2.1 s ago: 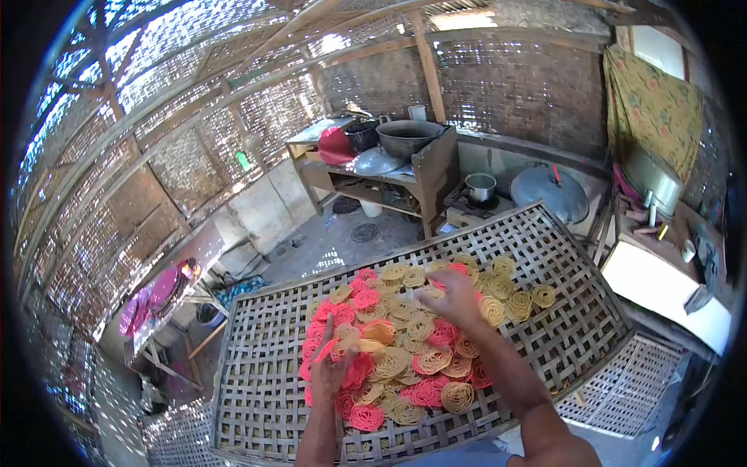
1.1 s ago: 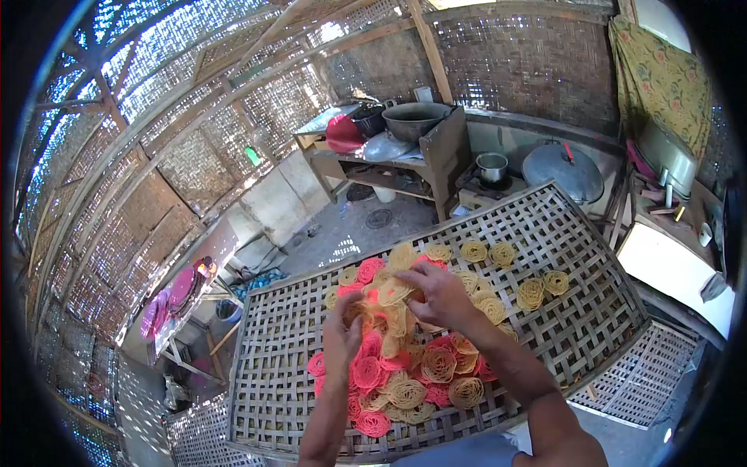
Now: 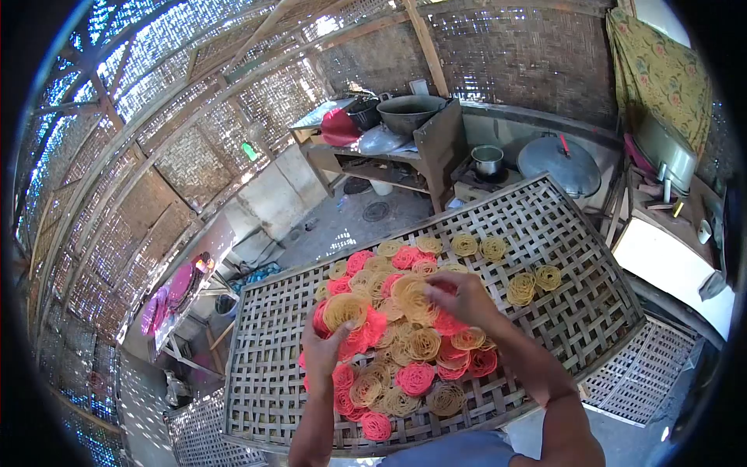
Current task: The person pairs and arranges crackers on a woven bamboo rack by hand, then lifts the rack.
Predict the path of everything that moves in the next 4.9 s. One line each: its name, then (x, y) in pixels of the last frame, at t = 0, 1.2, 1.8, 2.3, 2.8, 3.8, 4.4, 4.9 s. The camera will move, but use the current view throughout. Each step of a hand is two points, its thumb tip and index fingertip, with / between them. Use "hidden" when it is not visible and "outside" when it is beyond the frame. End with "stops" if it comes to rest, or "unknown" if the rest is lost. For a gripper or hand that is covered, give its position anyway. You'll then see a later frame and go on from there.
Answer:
bunch of pink and tan spiral crackers: (400, 329) (388, 331) (401, 335) (392, 342) (385, 342) (382, 339) (386, 338) (391, 338)
left hand: (348, 322)/(328, 302) (368, 350)/(329, 326) (358, 347)/(338, 327) (358, 344)/(346, 330) (363, 375)/(311, 330) (348, 340)/(328, 322) (382, 355)/(363, 333) unknown
right hand: (426, 295)/(428, 282) (345, 292)/(345, 280) (398, 283)/(408, 249) (381, 314)/(385, 295) (421, 311)/(427, 266) (408, 321)/(406, 271) (393, 296)/(387, 286) (354, 248)/(354, 229)

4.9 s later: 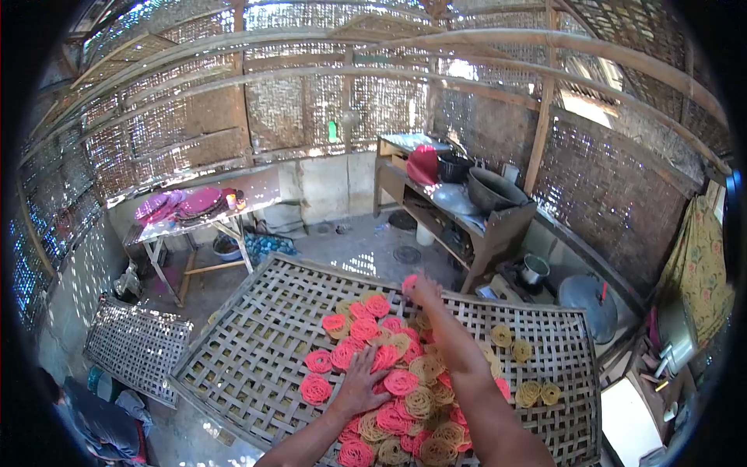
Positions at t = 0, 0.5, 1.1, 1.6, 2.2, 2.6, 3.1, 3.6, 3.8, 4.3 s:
bunch of pink and tan spiral crackers: (415, 385) (417, 386) (422, 389) (430, 390) (433, 388) (424, 393) (434, 390) (458, 385) (450, 383) (447, 381)
right hand: (408, 286)/(417, 270) (432, 352)/(446, 324) (435, 363)/(449, 326) (425, 383)/(448, 342) (432, 377)/(456, 336) (457, 380)/(487, 345) (459, 391)/(482, 365) (493, 341)/(506, 317) (469, 341)/(482, 321) (490, 336)/(501, 323)

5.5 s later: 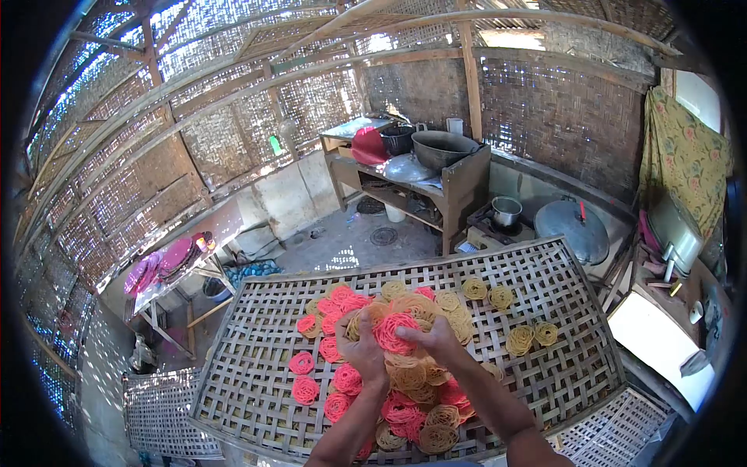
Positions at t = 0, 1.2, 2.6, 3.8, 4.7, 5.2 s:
left hand: (366, 314)/(363, 315) (362, 402)/(324, 365) (394, 350)/(385, 333) (373, 338)/(377, 328) (403, 384)/(392, 366) (370, 328)/(371, 325)
right hand: (399, 330)/(399, 311) (464, 362)/(484, 320) (397, 348)/(400, 326) (409, 338)/(409, 328) (404, 366)/(416, 340) (407, 338)/(413, 329)

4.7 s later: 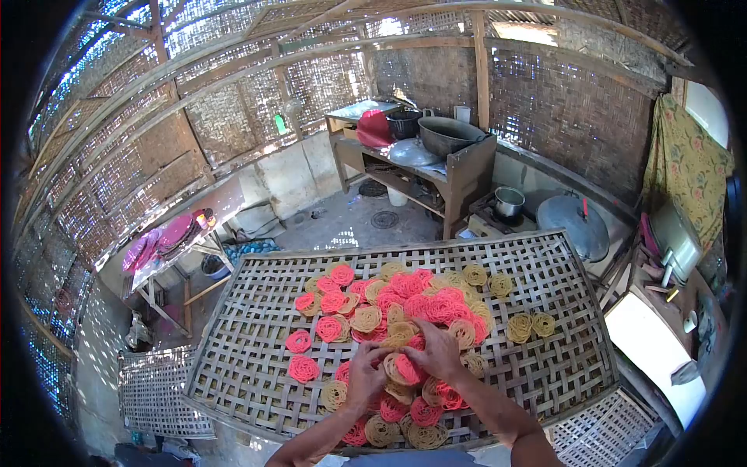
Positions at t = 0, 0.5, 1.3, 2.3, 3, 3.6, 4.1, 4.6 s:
left hand: (400, 366)/(390, 347) (371, 307)/(372, 304) (389, 316)/(389, 323) (393, 342)/(364, 302) (372, 310)/(352, 289) (355, 302)/(340, 290) (370, 306)/(371, 301) (385, 356)/(347, 315)
right hand: (402, 347)/(416, 322) (408, 318)/(414, 309) (398, 315)/(404, 297) (434, 317)/(463, 283) (427, 305)/(433, 288) (428, 298)/(427, 289) (438, 288)/(430, 292) (436, 307)/(462, 281)

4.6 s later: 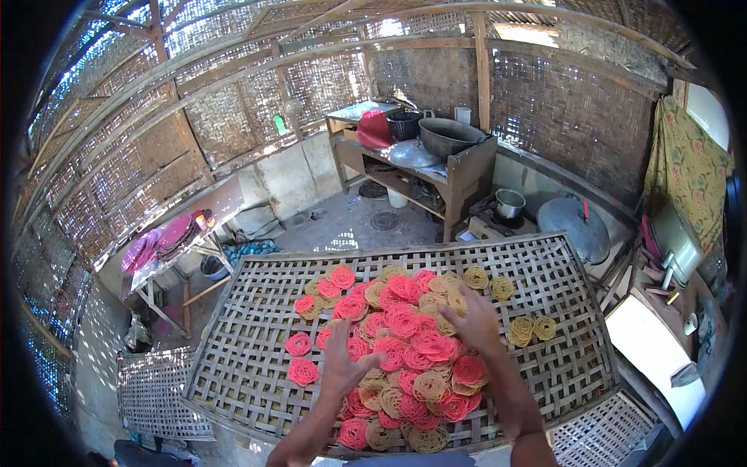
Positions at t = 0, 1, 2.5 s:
woven bamboo rack: (399, 341) (399, 341) (358, 353)
bunch of pink and tan spiral crackers: (407, 350) (410, 352) (390, 339)
left hand: (386, 360)/(348, 319) (388, 395)/(355, 343) (215, 410)/(209, 410)
right hand: (437, 311)/(463, 285) (435, 341)/(455, 292) (392, 452)/(390, 434)

